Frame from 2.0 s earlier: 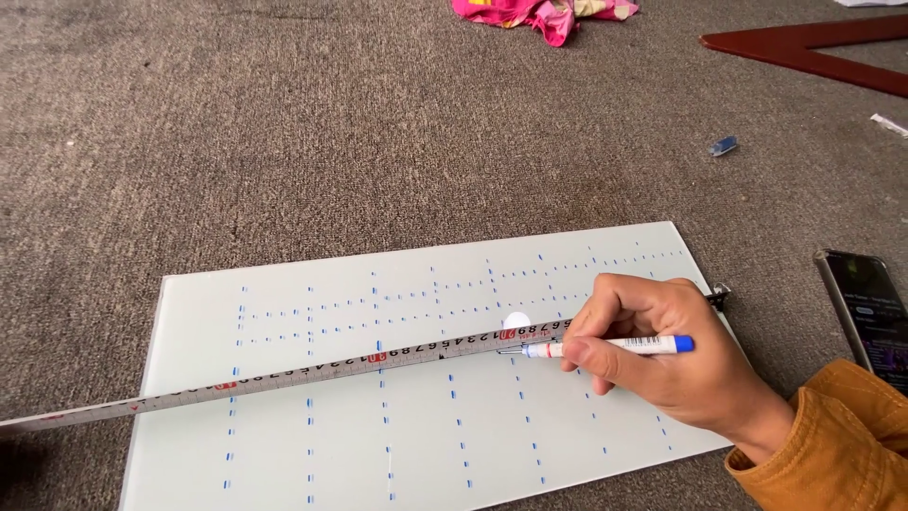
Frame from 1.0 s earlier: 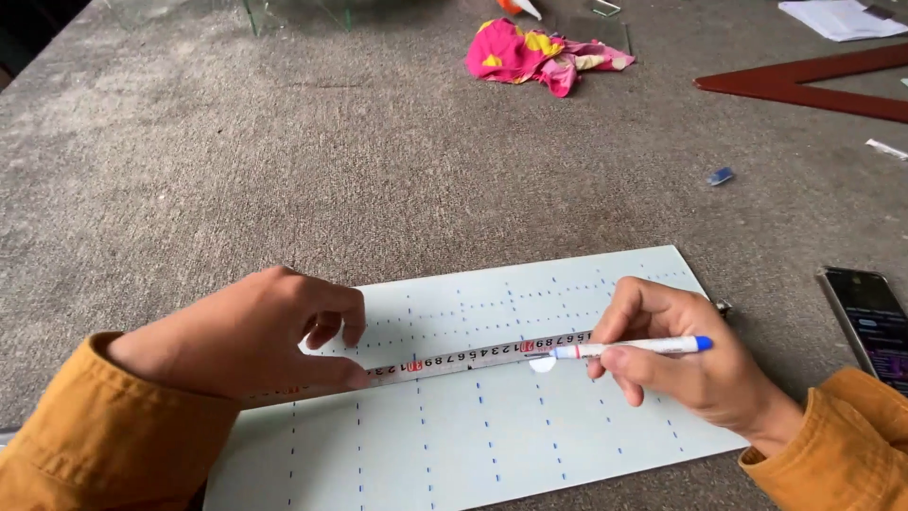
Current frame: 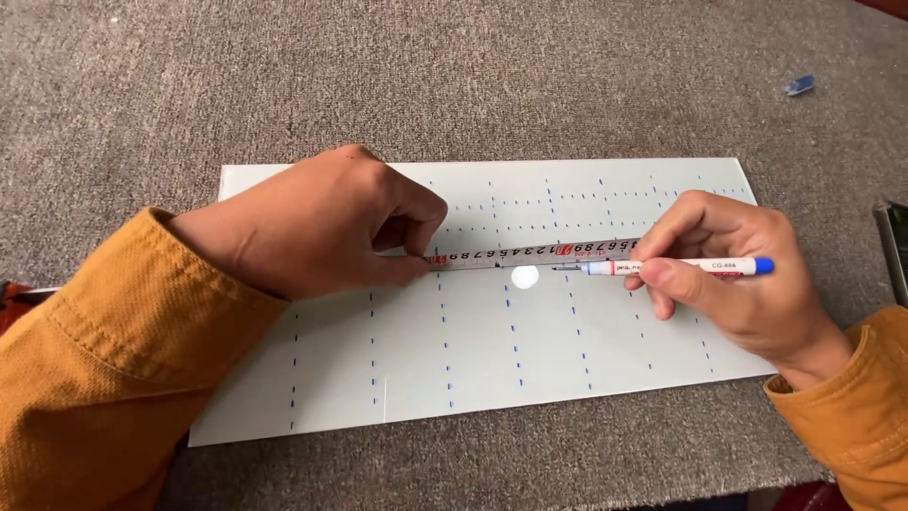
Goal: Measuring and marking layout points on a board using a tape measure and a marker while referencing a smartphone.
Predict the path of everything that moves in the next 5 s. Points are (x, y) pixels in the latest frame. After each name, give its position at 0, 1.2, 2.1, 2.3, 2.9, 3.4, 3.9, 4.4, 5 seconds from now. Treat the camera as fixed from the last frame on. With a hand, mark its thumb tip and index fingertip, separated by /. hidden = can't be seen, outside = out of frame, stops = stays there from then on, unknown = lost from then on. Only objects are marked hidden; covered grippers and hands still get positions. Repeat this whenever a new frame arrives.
white marker with blue end: (670, 267) (651, 269) (652, 267) (650, 272) (639, 269) (636, 268) (635, 269) (629, 261) (624, 265)
right hand: (641, 273)/(647, 268) (620, 276)/(627, 276) (627, 287)/(626, 272) (623, 290)/(640, 280) (613, 277)/(617, 284) (610, 277)/(618, 283) (612, 276)/(616, 282) (603, 259)/(613, 276) (597, 266)/(607, 280)

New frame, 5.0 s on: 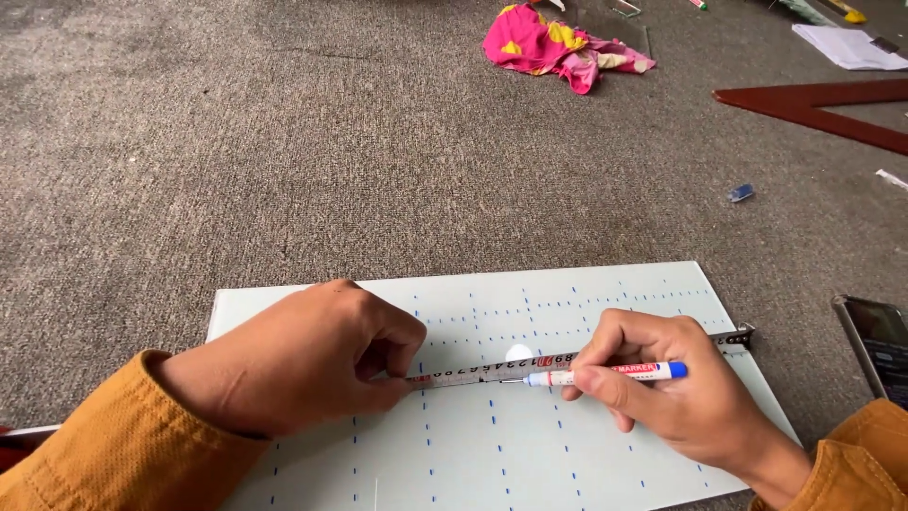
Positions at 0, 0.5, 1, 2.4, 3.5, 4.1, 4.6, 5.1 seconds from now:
white marker with blue end: (603, 375) (603, 375) (610, 377) (637, 368) hidden (644, 371) stops
steel tape measure with gray and orange case: (430, 379) (431, 380) (422, 384) (387, 379) (383, 379) (379, 379) stops
left hand: (389, 386)/(364, 383) (384, 385)/(364, 383) (382, 389)/(357, 388) (370, 389)/(326, 382) (371, 390)/(322, 388) (368, 388)/(322, 387) stops
right hand: (577, 376)/(588, 389) (576, 377)/(588, 393) (585, 373)/(594, 386) (627, 361)/(619, 368) unknown

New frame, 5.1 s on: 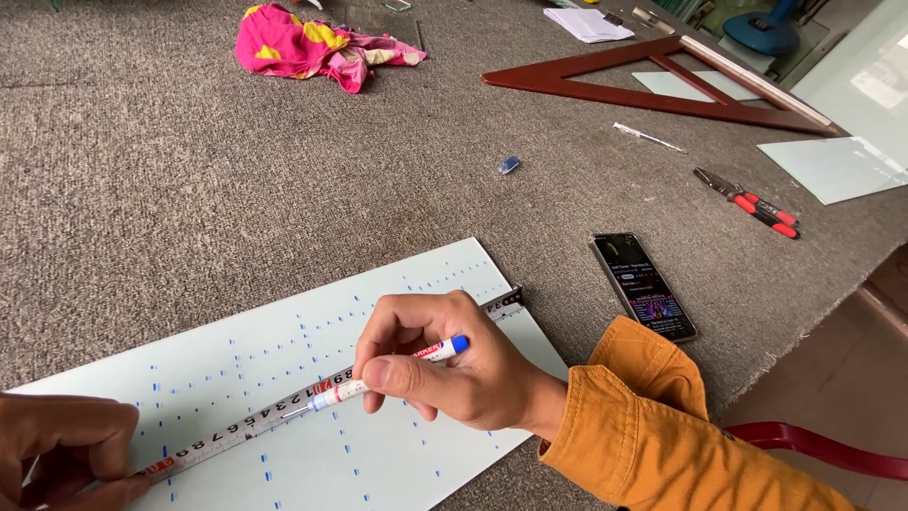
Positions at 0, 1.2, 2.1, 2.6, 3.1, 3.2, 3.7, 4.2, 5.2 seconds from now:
white marker with blue end: (386, 375) (392, 368) (402, 362) (370, 366) (349, 389) (347, 390) (339, 396) (337, 399) (326, 403)
steel tape measure with gray and orange case: (169, 466) (174, 460) (149, 468) (160, 461) (167, 458) (167, 458) (164, 461) stops
left hand: (158, 477)/(74, 509) (145, 479)/(47, 507) (124, 487)/outside (102, 484)/(40, 508) (127, 475)/(67, 499) (120, 477)/(70, 498) (112, 481)/(59, 504) (107, 483)/(55, 510) (116, 480)/(61, 508)
right hand: (367, 370)/(372, 380) (366, 367)/(373, 383) (386, 354)/(384, 375) (351, 374)/(346, 373) (327, 397)/(349, 401) (324, 398)/(346, 402) (314, 409)/(333, 412) (312, 409)/(332, 414) (304, 417)/(317, 416)

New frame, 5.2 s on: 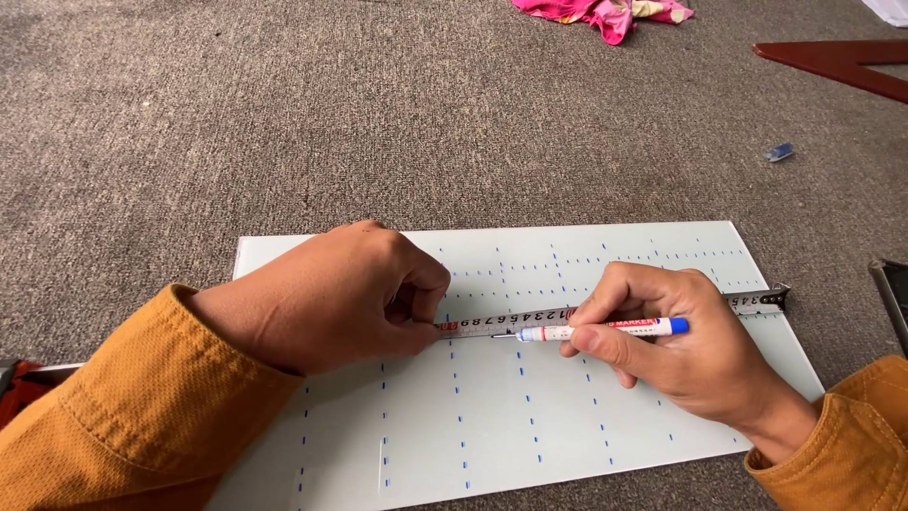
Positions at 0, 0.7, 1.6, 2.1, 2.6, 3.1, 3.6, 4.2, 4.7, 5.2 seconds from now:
white marker with blue end: (600, 331) (596, 330) (586, 333) (582, 334) (582, 333) (564, 334) (568, 333) (569, 329) (550, 331) (540, 337)
steel tape measure with gray and orange case: (454, 328) (455, 327) (453, 329) (452, 330) (453, 328) (450, 327) (452, 328) (453, 328) (426, 330) (417, 332)
left hand: (419, 328)/(395, 332) (420, 327)/(396, 334) (415, 330)/(395, 334) (416, 335)/(396, 337) (418, 333)/(399, 336) (417, 332)/(401, 336) (416, 329)/(397, 334) (419, 330)/(398, 333) (399, 338)/(372, 341) (379, 334)/(368, 344)
right hand: (578, 336)/(585, 339) (574, 336)/(579, 340) (562, 342)/(566, 343) (558, 347)/(565, 347) (559, 347)/(566, 348) (549, 337)/(556, 347) (545, 337)/(550, 352) (547, 333)/(557, 343) (527, 331)/(540, 347) (514, 344)/(527, 354)

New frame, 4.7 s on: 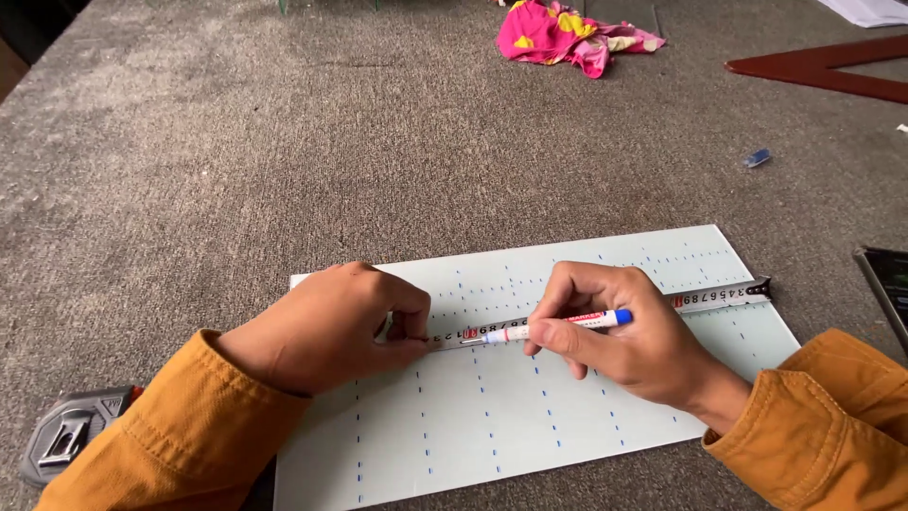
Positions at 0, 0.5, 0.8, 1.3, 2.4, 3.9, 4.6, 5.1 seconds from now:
white marker with blue end: (553, 328) (546, 335) (547, 336) (548, 336) (537, 337) (519, 334) stops
steel tape measure with gray and orange case: (448, 339) (441, 341) (439, 341) (440, 339) (439, 339) (428, 342) stops
left hand: (426, 348)/(404, 351) (409, 346)/(401, 354) (409, 345)/(396, 356) (410, 344)/(399, 355) (407, 341)/(398, 352) (395, 347)/(388, 350) stops
right hand: (534, 330)/(546, 343) (524, 343)/(537, 351) (523, 345)/(536, 353) (527, 341)/(538, 350) (519, 344)/(524, 349) (500, 340)/(508, 345) stops

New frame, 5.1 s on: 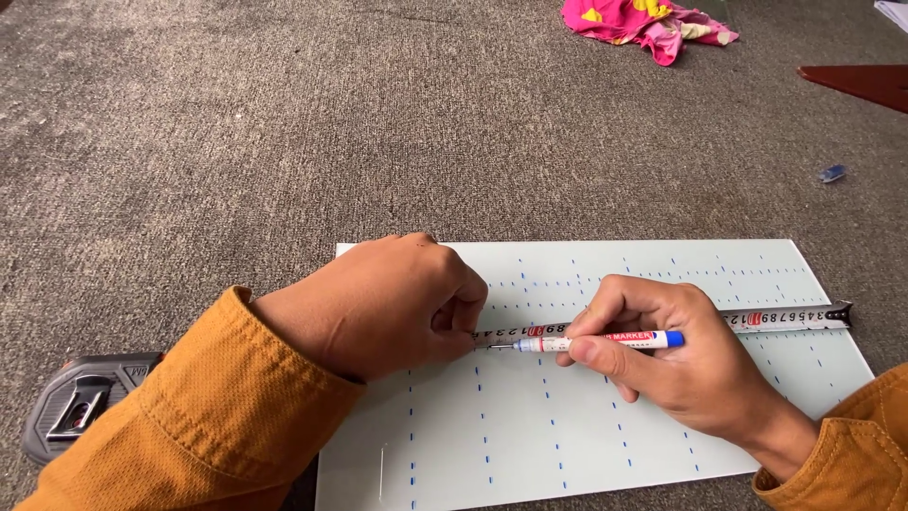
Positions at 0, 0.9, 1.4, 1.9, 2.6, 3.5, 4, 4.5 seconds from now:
white marker with blue end: (593, 342) (599, 336) (568, 337) (563, 344) (563, 339) (550, 346) (542, 343) (537, 346)
steel tape measure with gray and orange case: (488, 338) (466, 335) (460, 336) (456, 336) (454, 337) stops
left hand: (453, 335)/(445, 342) (417, 341)/(402, 340) (422, 341)/(409, 342) (418, 339)/(409, 344) (417, 336)/(408, 345) (419, 339)/(410, 346) (409, 341)/(406, 342) (408, 337)/(405, 343)
right hand: (572, 346)/(578, 353) (582, 337)/(591, 349) (547, 338)/(559, 349) (539, 349)/(549, 358) (541, 343)/(551, 350) (528, 352)/(536, 357) (522, 344)/(531, 351) (513, 353)/(524, 359)

